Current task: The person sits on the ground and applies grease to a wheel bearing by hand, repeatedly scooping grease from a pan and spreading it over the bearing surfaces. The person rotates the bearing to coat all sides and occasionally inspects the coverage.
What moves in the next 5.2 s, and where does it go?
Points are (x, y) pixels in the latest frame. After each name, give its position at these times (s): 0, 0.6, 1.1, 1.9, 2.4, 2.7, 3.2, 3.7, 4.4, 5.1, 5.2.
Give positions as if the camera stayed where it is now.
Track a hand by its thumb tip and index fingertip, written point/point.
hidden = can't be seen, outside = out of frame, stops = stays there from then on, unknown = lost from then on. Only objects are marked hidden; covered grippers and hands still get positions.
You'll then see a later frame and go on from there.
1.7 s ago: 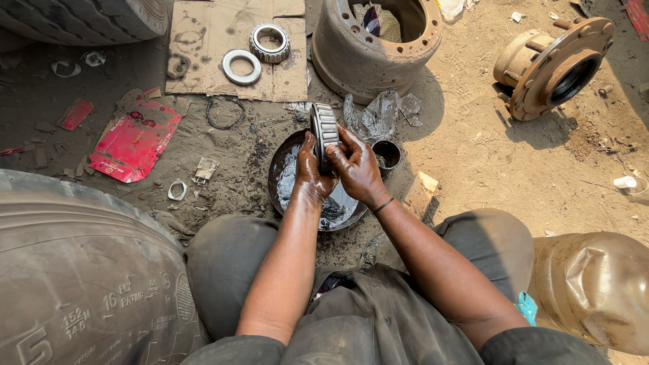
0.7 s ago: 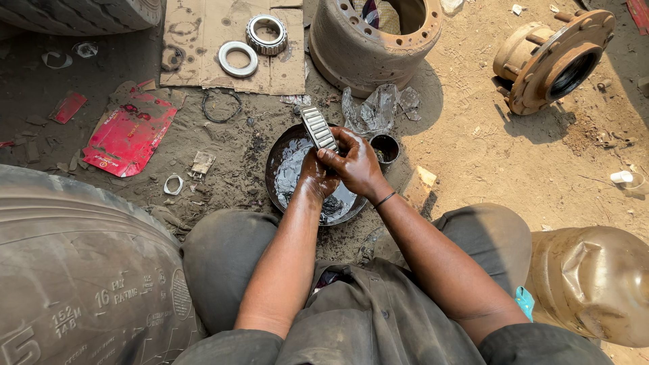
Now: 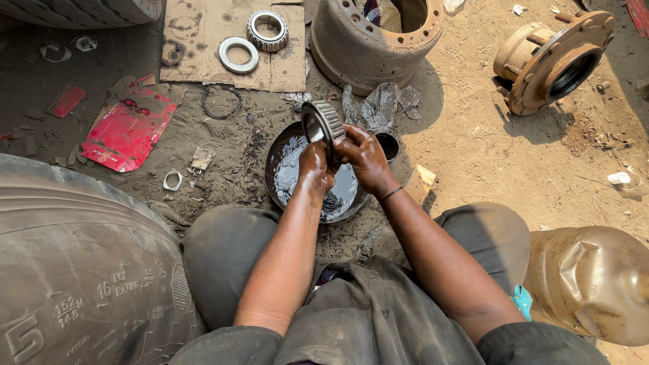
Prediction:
large tapered roller bearing: (323, 132) (353, 126) (335, 155) (354, 138) (368, 126) (381, 118) (375, 126) (382, 120) (364, 131) (371, 128) (376, 121)
left hand: (324, 141)/(332, 137) (347, 129)/(328, 111) (328, 150)/(325, 152) (346, 131)/(340, 119) (352, 129)/(349, 104) (357, 140)/(357, 117) (357, 129)/(352, 107) (359, 143)/(360, 117) (352, 129)/(354, 112) (353, 129)/(349, 100) (354, 133)/(348, 105)
right hand: (334, 142)/(334, 128) (353, 138)/(356, 142) (345, 159)/(342, 165) (387, 125)/(367, 131) (415, 120)/(384, 121) (433, 117)/(401, 114) (430, 119)/(386, 115) (436, 118)/(403, 106) (412, 120)/(373, 125) (421, 119)/(385, 120) (429, 117)/(398, 114)

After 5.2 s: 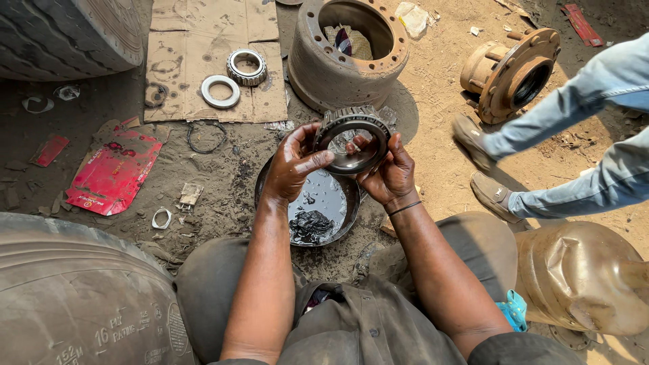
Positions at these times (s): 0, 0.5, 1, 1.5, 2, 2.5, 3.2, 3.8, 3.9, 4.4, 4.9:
large tapered roller bearing: (352, 142) (356, 140) (344, 150) (330, 165) (333, 170) (337, 161) (343, 169) (330, 177) (335, 178) (330, 173) (327, 175)
left hand: (331, 154)/(324, 129) (333, 165)/(327, 145) (322, 157)/(318, 136) (321, 150)/(320, 144) (299, 140)/(309, 154) (297, 128)/(311, 139) (314, 146)/(323, 157) (307, 154)/(316, 163) (316, 152)/(325, 158) (315, 139)/(340, 154) (314, 141)/(332, 155)
right hand: (400, 134)/(371, 134) (404, 132)/(375, 131) (388, 136)/(351, 141) (363, 139)/(343, 147) (356, 135)/(347, 151) (362, 118)/(351, 139) (373, 149)/(357, 165) (355, 153)/(343, 168) (356, 148)/(341, 163) (338, 157)/(332, 146) (355, 150)/(338, 167)

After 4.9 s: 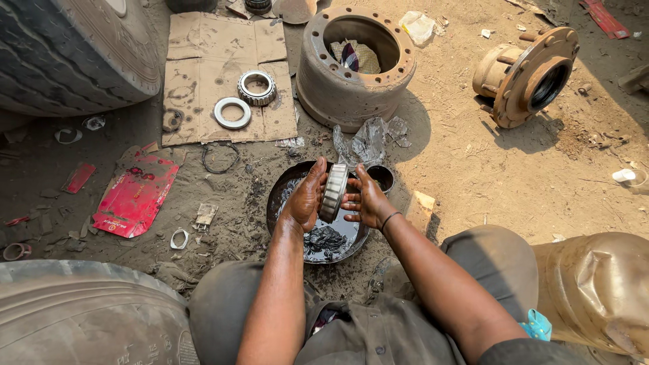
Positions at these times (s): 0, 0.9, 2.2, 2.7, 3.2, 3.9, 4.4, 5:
large tapered roller bearing: (334, 192) (338, 181) (321, 173) (316, 168) (320, 172) (328, 176) (327, 174) (332, 173)
left hand: (317, 159)/(338, 170) (307, 152)/(320, 168) (259, 157)/(290, 167) (284, 139)/(305, 146) (298, 161)/(321, 159) (308, 160)/(331, 163) (300, 163)/(322, 156) (280, 159)/(304, 162)
right hand: (362, 163)/(346, 180) (367, 149)/(352, 164) (346, 151)/(342, 157) (338, 158)/(339, 156) (329, 169)/(330, 144) (323, 202)/(333, 144) (339, 168)/(335, 144) (370, 154)/(348, 151)

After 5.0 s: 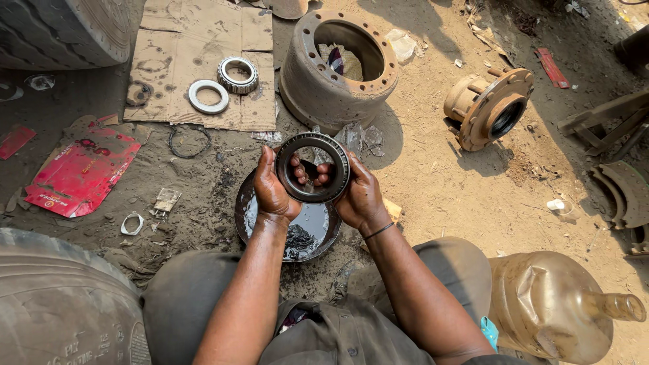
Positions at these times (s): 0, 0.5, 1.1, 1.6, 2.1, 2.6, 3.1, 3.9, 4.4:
large tapered roller bearing: (313, 167) (318, 174) (324, 178) (319, 175) (313, 170) (308, 176) (306, 176) (328, 181) (327, 184)
left hand: (261, 145)/(286, 152) (281, 146)/(301, 164) (294, 152)/(313, 166) (285, 150)/(302, 172) (272, 147)/(289, 171) (274, 153)/(293, 163) (276, 154)/(296, 163) (288, 147)/(324, 168) (310, 157)/(336, 166)
right hand: (354, 153)/(332, 148) (360, 147)/(344, 155) (354, 143)/(340, 159) (352, 160)/(327, 172) (354, 149)/(333, 161) (346, 149)/(332, 153) (349, 146)/(331, 163) (359, 155)/(331, 168) (337, 165)/(322, 167)

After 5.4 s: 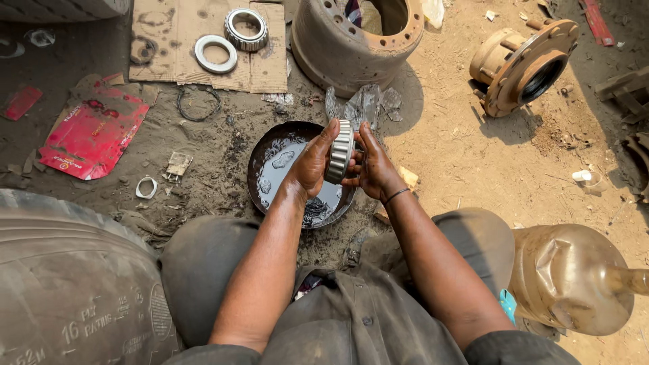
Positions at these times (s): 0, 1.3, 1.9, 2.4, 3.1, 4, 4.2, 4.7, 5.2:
large tapered roller bearing: (341, 151) (340, 159) (350, 153) (347, 154) (331, 149) (334, 158) (335, 156) (329, 175) (344, 166)
left hand: (331, 123)/(355, 137) (324, 122)/(340, 142) (322, 118)/(343, 137) (309, 121)/(328, 132) (286, 111)/(307, 118) (298, 119)/(318, 132) (309, 121)/(323, 131) (330, 124)/(336, 133) (325, 123)/(335, 137)
right hand: (367, 124)/(348, 134) (367, 134)/(341, 151) (390, 120)/(364, 144) (389, 123)/(372, 143) (368, 125)/(360, 143) (348, 142)/(335, 141) (346, 149)/(332, 142) (354, 140)/(327, 151) (373, 133)/(339, 149)

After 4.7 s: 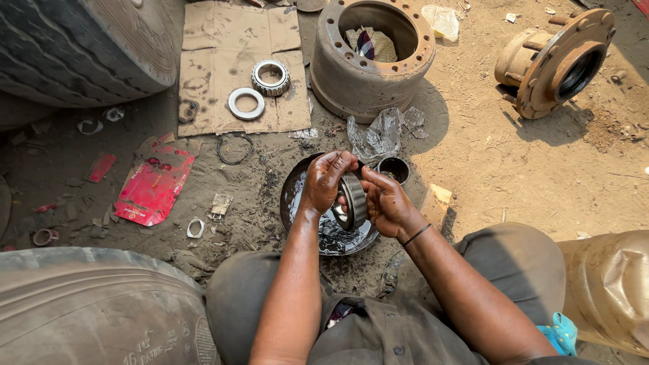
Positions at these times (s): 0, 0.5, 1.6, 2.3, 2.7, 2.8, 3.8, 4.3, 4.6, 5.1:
large tapered roller bearing: (350, 201) (364, 191) (365, 181) (363, 182) (364, 182) (363, 182) (368, 184) (365, 182) (378, 180) (377, 188)
left hand: (343, 154)/(352, 160) (341, 153)/(354, 163) (341, 156)/(357, 169) (336, 157)/(344, 172) (333, 157)/(344, 173) (330, 157)/(343, 164) (349, 166)/(362, 167) (342, 155)/(358, 166) (360, 178)/(373, 163) (370, 169)/(378, 181)
right hand: (368, 166)/(345, 179) (386, 155)/(357, 175) (397, 149)/(373, 167) (392, 156)/(380, 172) (395, 157)/(385, 170) (396, 155)/(383, 170) (399, 150)/(380, 169) (395, 148)/(375, 164) (402, 152)/(368, 160) (404, 155)/(376, 161)

